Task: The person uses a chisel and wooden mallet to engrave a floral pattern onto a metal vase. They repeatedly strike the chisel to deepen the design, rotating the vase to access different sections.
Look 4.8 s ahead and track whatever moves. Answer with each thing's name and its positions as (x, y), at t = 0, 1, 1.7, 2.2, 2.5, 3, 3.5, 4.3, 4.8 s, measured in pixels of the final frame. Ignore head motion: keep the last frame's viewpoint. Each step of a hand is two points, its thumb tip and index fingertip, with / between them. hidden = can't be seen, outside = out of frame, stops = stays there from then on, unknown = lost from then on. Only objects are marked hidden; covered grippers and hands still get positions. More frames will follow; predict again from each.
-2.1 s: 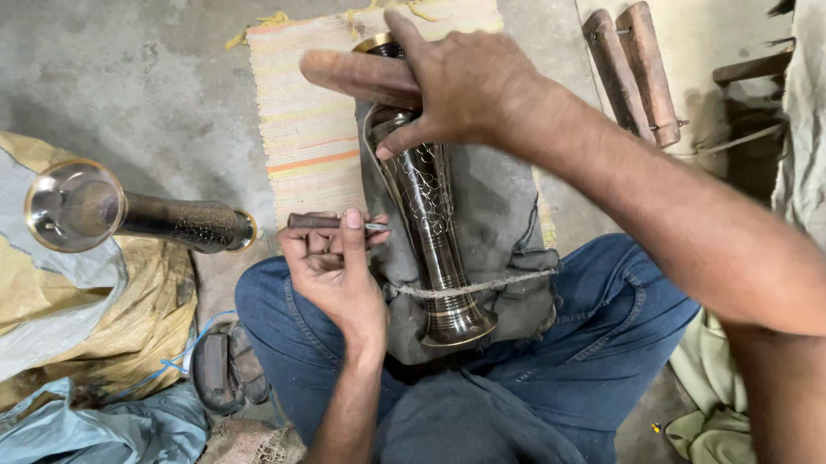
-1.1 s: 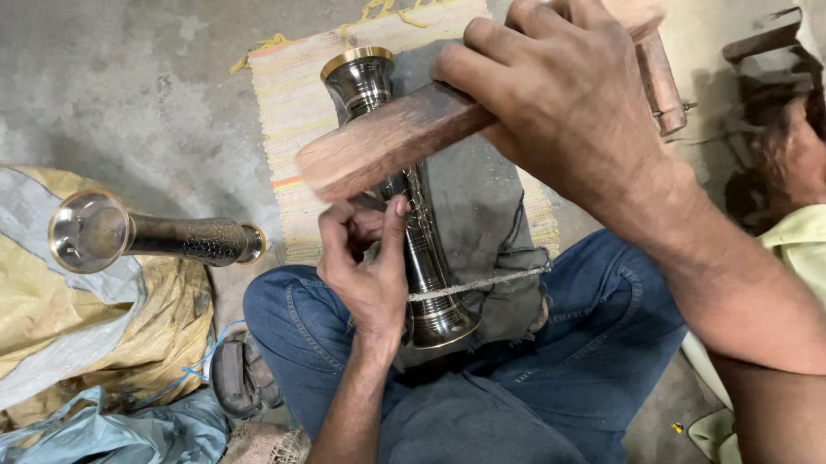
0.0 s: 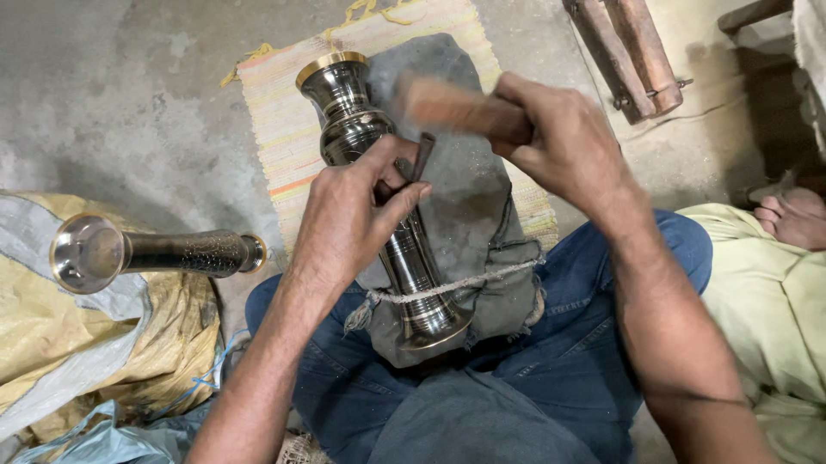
wooden block mallet: (501, 120) (524, 189) (473, 105) (454, 109) (417, 107) (417, 108) (468, 87) (518, 155) (557, 178)
small metal chisel: (419, 162) (439, 195) (395, 177) (371, 198) (361, 203) (368, 198) (384, 179) (430, 175) (441, 197)
left hand: (425, 191)/(407, 161) (435, 220)/(446, 184) (405, 196)/(388, 165) (387, 203)/(360, 189) (382, 206)/(353, 207) (384, 199)/(354, 192) (397, 192)/(370, 166) (427, 199)/(423, 166) (433, 225)/(451, 183)
right hand: (491, 141)/(508, 111) (516, 188)/(536, 166) (482, 129)/(491, 94) (442, 116)/(441, 80) (416, 117)/(396, 82) (412, 99)/(400, 76) (470, 120)/(480, 80) (513, 170)/(523, 149) (519, 179)/(547, 175)

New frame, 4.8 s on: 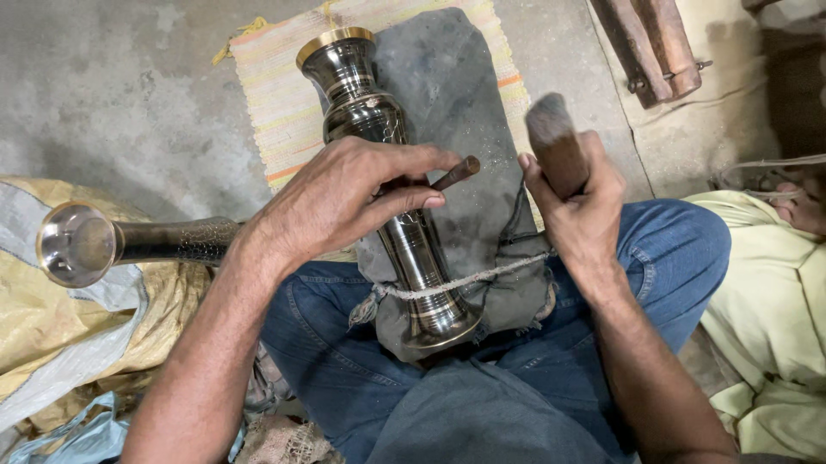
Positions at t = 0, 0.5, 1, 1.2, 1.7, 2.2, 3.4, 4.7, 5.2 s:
wooden block mallet: (565, 161) (551, 169) (576, 108) (547, 115) (450, 54) (398, 31) (563, 102) (570, 167) (534, 119)
small metal chisel: (447, 180) (453, 183) (436, 158) (422, 152) (369, 166) (362, 180) (426, 143) (459, 179) (418, 152)
left hand: (437, 210)/(456, 166) (438, 208)/(460, 171) (431, 190)/(431, 141) (424, 187)/(416, 138) (390, 178)/(363, 153) (385, 180)/(354, 183) (433, 176)/(423, 130) (441, 199)/(462, 163) (420, 176)/(410, 127)
right hand: (526, 162)/(555, 158) (544, 163)/(561, 154) (542, 141)/(559, 128) (527, 130)/(544, 117) (454, 66)/(446, 33) (408, 60)/(400, 17) (522, 130)/(557, 116) (550, 154)/(576, 144) (529, 122)/(561, 110)

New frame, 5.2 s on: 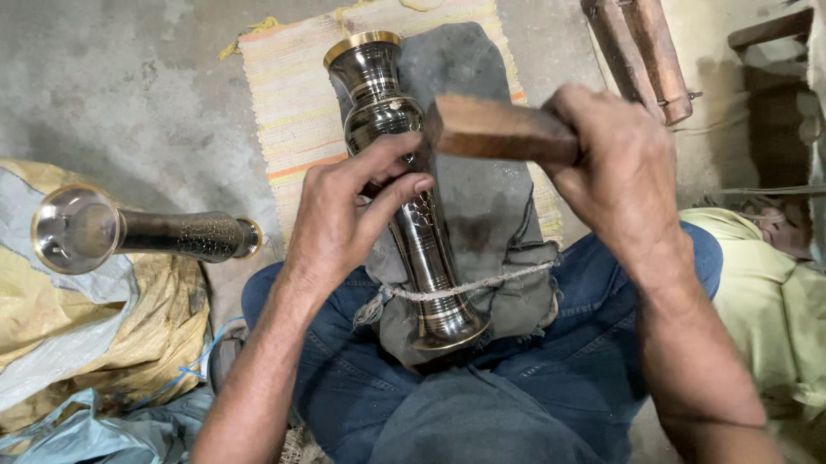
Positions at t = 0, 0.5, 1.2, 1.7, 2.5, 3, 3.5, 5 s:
wooden block mallet: (536, 135) (480, 85) (447, 72) (487, 68) (574, 163) (550, 192) (583, 145) (486, 63)
small metal chisel: (425, 160) (380, 164) (371, 165) (402, 141) (448, 152) (461, 183) (445, 160) (396, 138)
left hand: (426, 183)/(418, 134) (396, 175)/(374, 146) (390, 172)/(362, 165) (416, 160)/(390, 131) (439, 185)/(451, 145) (445, 205)/(470, 167) (432, 190)/(444, 146) (411, 158)/(387, 129)
right hand: (531, 138)/(562, 128) (485, 103)/(493, 67) (458, 71)/(466, 44) (495, 81)/(505, 45) (540, 178)/(565, 173) (546, 187)/(565, 178) (541, 167)/(563, 154) (501, 60)/(509, 36)

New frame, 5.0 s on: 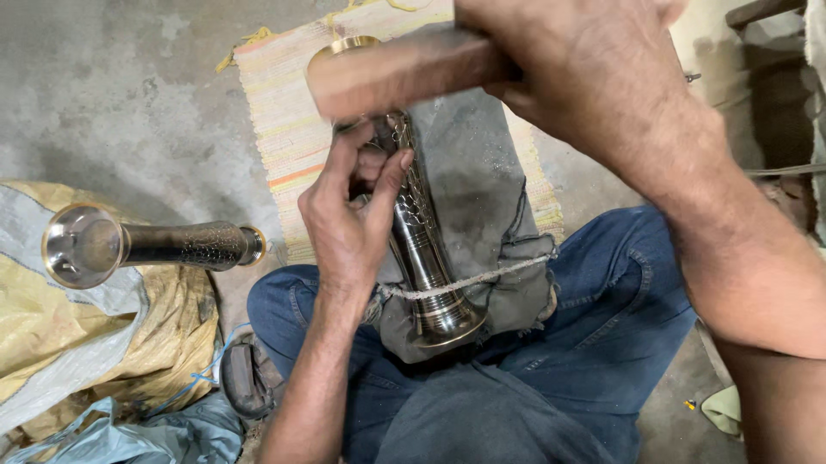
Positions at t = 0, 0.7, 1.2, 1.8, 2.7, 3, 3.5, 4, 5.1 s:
wooden block mallet: (471, 59) (544, 101) (542, 173) (541, 196) (450, 91) (471, 101) (472, 99) hidden (536, 160)
small metal chisel: (387, 139) (435, 133) (460, 160) (465, 189) (363, 176) (370, 184) (368, 185) (380, 145) (463, 150)
left hand: (404, 158)/(378, 131) (436, 164)/(429, 123) (445, 186)/(461, 144) (445, 198)/(475, 170) (383, 178)/(354, 174) (383, 182)/(356, 177) (384, 169)/(361, 170) (399, 159)/(371, 147) (452, 172)/(457, 134)
right hand: (486, 56)/(491, 32) (517, 143)/(536, 122) (529, 182)/(548, 162) (535, 191)/(552, 180) (466, 64)/(479, 61) (473, 71)/(484, 59) (495, 72)/(501, 58) unknown

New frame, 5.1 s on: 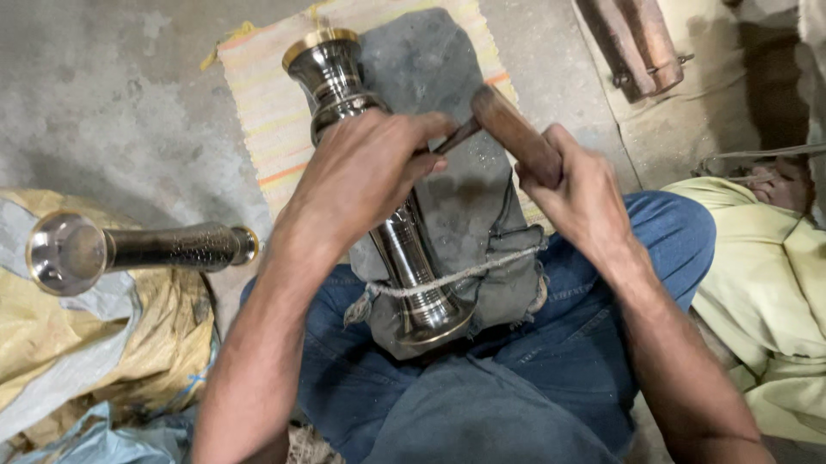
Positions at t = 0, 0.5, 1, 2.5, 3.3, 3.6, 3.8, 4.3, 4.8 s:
wooden block mallet: (529, 148) (468, 347) (501, 112) (592, 164) (535, 117) (487, 84) (449, 86) (483, 100) (587, 146)
small metal chisel: (452, 140) (337, 188) (394, 170) (471, 203) (437, 167) (398, 173) (379, 183) (388, 185) (448, 198)
left hand: (441, 164)/(445, 124) (354, 195)/(342, 167) (411, 191)/(389, 159) (457, 231)/(477, 197) (432, 202)/(430, 160) (408, 192)/(393, 162) (397, 193)/(378, 169) (406, 197)/(385, 166) (437, 227)/(448, 183)
right hand: (523, 177)/(536, 148) (464, 339)/(442, 331) (507, 143)/(502, 92) (550, 180)/(569, 162) (524, 128)/(542, 106) (490, 110)/(485, 64) (456, 103)/(440, 65) (484, 110)/(478, 69) (547, 150)/(575, 140)

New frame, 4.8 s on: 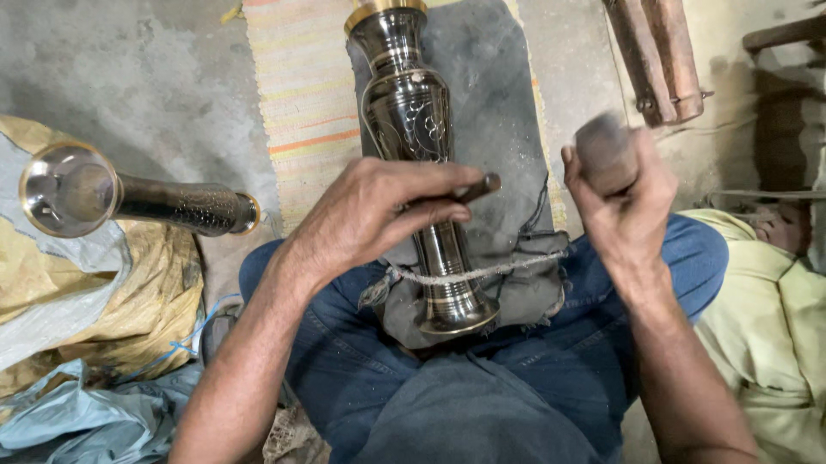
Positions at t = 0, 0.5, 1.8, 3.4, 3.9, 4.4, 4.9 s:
dark metal vase with brass rim: (423, 173) (423, 173) (423, 173) (431, 174) (417, 167) (404, 173) (404, 173)
wooden block mallet: (609, 161) (612, 159) (590, 150) (468, 48) (459, 53) (556, 104) (577, 182)
small metal chisel: (471, 192) (463, 180) (443, 169) (359, 201) (439, 156) (422, 153) (462, 197)
left hand: (457, 219)/(474, 177) (451, 212)/(462, 172) (440, 194)/(449, 154) (374, 195)/(359, 190) (441, 180)/(427, 140) (428, 184)/(421, 144) (444, 224)/(464, 189)
right hand: (569, 159)/(599, 154) (581, 149)/(615, 157) (575, 150)/(595, 128) (401, 115)/outside (430, 105)/(448, 2) (530, 128)/(551, 96) (544, 171)/(567, 168)

